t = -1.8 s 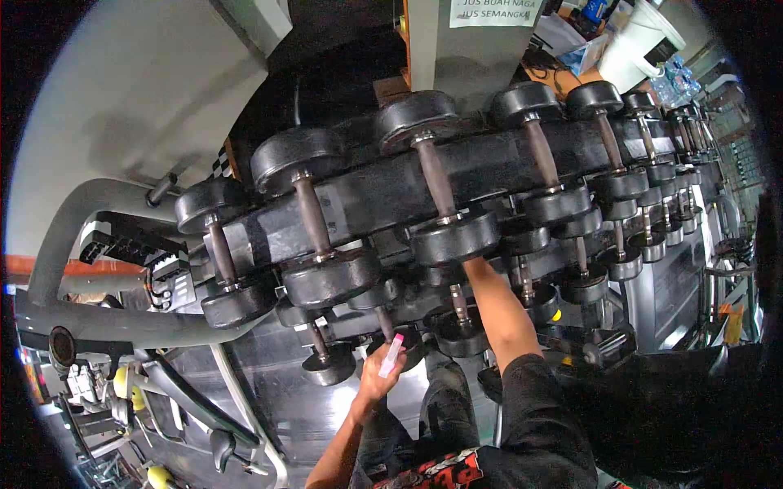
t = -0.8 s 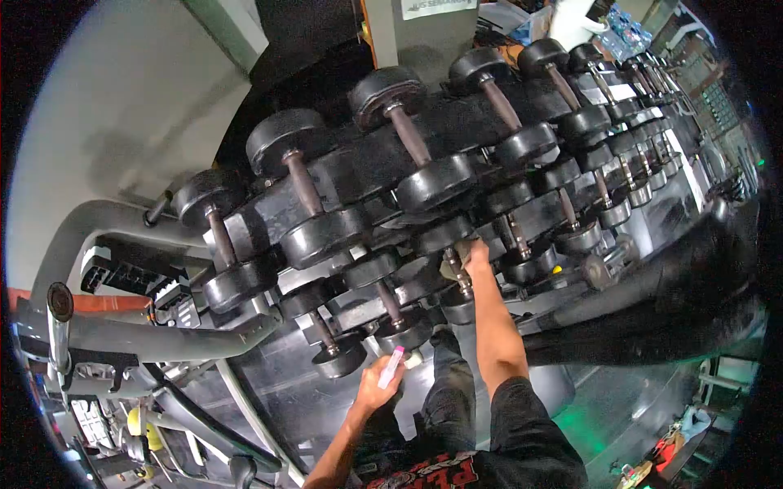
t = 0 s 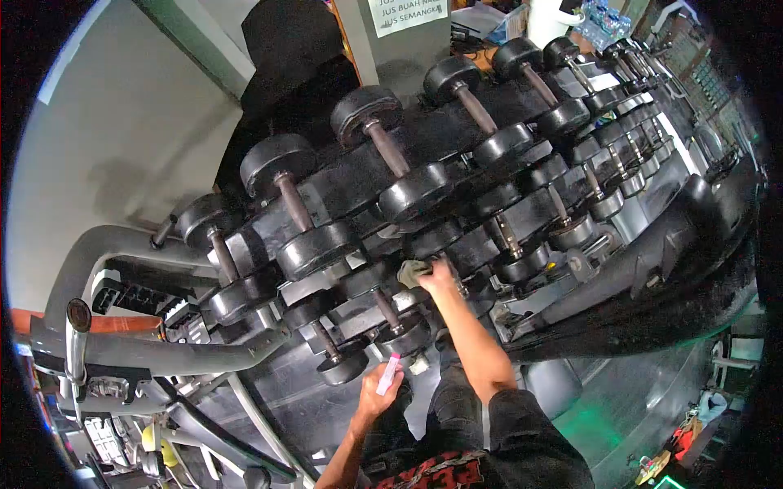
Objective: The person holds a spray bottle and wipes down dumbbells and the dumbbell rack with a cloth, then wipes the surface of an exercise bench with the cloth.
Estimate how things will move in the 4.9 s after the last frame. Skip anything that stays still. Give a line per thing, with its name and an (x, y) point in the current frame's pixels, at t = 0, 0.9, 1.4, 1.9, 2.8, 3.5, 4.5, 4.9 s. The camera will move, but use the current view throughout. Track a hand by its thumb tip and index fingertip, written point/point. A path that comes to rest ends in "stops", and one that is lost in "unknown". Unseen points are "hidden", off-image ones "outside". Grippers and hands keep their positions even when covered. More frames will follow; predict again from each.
small spray bottle with pink top: (388, 374) (407, 337) (433, 313) (422, 323) (406, 339) (402, 354) (445, 360) (454, 354)
beige cleaning cloth: (415, 273) (468, 294) (506, 292) (445, 266) (466, 284) (475, 285) (504, 377) (502, 360)
left hand: (401, 374)/(397, 368) (417, 341)/(414, 334) (440, 316)/(436, 314) (433, 325)/(430, 323) (418, 339)/(416, 337) (414, 357)/(412, 352) (454, 362)/(451, 360) (461, 357)/(457, 352)
right hand: (431, 251)/(422, 249) (494, 291)/(493, 284) (521, 291)/(530, 286) (448, 293)/(437, 279) (454, 299)/(457, 297) (461, 303)/(463, 301) (517, 382)/(519, 373) (509, 369)/(514, 356)

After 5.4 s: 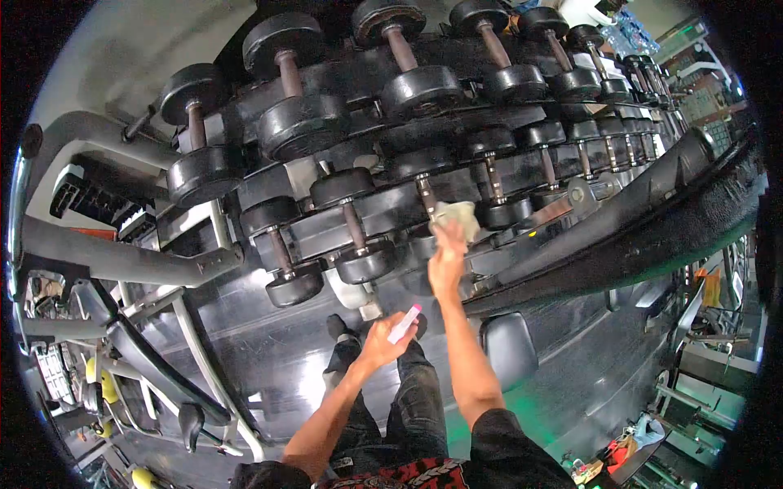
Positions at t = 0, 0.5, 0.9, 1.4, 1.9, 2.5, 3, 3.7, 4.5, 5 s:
small spray bottle with pink top: (404, 324) (371, 341) (376, 348) (380, 349) (378, 348) (369, 356) (371, 359) (372, 356) (365, 353) (375, 356)
beige cleaning cloth: (454, 224) (423, 237) (468, 229) (468, 229) (474, 225) (468, 216) (424, 237) (449, 234) (460, 261) (439, 262)
left hand: (414, 328)/(414, 322) (383, 344)/(381, 338) (388, 351)/(388, 344) (392, 353)/(391, 346) (391, 352)/(390, 344) (382, 359)/(382, 351) (383, 362)/(383, 355) (384, 359)/(383, 353) (378, 355)/(377, 349) (389, 361)/(388, 354)
right hand: (441, 250)/(436, 229) (442, 261)/(432, 250) (472, 245)/(478, 227) (459, 244)/(466, 226) (470, 232)/(474, 223) (469, 223)/(471, 216) (408, 264)/(406, 249) (443, 257)/(438, 241) (467, 259)/(466, 250) (457, 250)/(450, 243)

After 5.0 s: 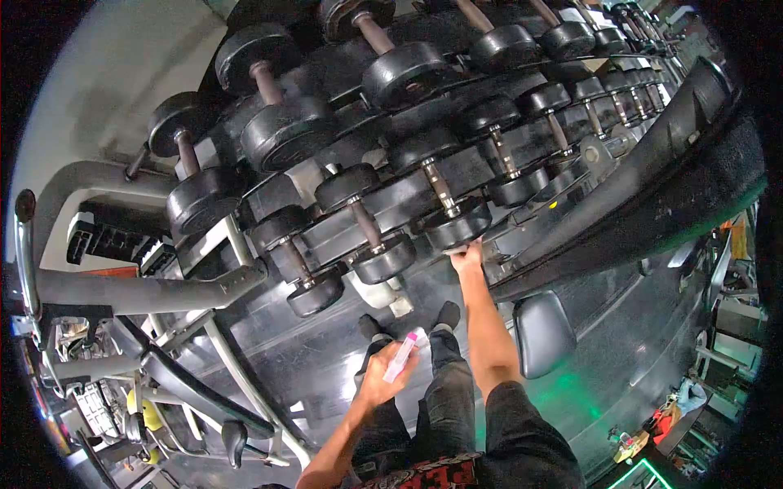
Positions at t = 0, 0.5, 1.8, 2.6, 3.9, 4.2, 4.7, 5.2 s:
small spray bottle with pink top: (400, 357) (404, 367) outside outside hidden hidden hidden (645, 454)
beige cleaning cloth: (460, 248) (453, 260) (579, 406) (651, 429) (718, 332) (733, 313) hidden hidden
left hand: (415, 361)/(413, 354) (420, 368)/(418, 359) outside outside unknown
right hand: (477, 234)/(470, 227) (465, 250)/(458, 245) (607, 408)/(600, 382) (666, 435)/(665, 412) (730, 344)/(728, 312) (744, 328)/(744, 295) unknown

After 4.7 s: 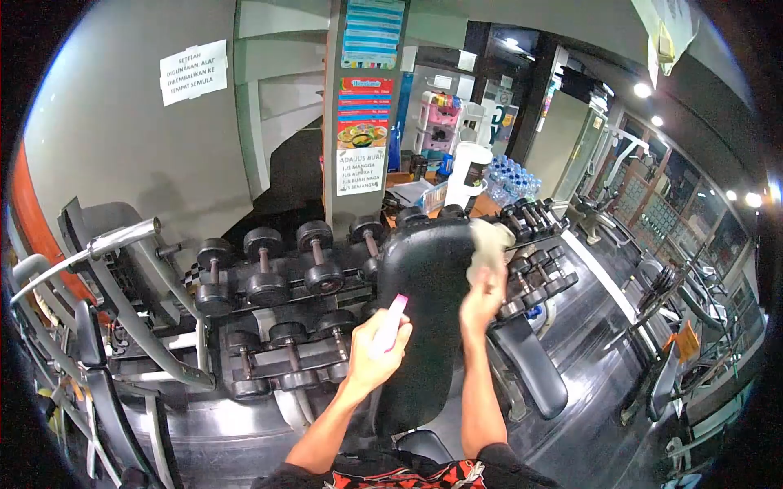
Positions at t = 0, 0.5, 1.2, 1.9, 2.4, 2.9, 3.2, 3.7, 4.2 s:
small spray bottle with pink top: (390, 324) (358, 389) (351, 399) (356, 404) (351, 403) (384, 389) (410, 371) (416, 363) (411, 350)
beige cleaning cloth: (489, 249) (468, 233) (460, 219) (450, 228) (430, 227) (484, 231) (481, 236) (416, 226) (485, 252)
left hand: (407, 325)/(404, 322) (380, 389)/(377, 386) (373, 401)/(371, 396) (377, 406)/(376, 402) (372, 406)/(370, 402) (404, 390)/(401, 387) (430, 370)/(428, 367) (438, 358)/(434, 356) (432, 346)/(428, 344)
right hand: (481, 270)/(486, 257) (464, 246)/(457, 229) (476, 244)/(469, 226) (451, 249)/(440, 232) (406, 251)/(396, 235) (494, 247)/(492, 235) (485, 244)/(483, 232) (391, 262)/(381, 250) (488, 265)/(486, 254)

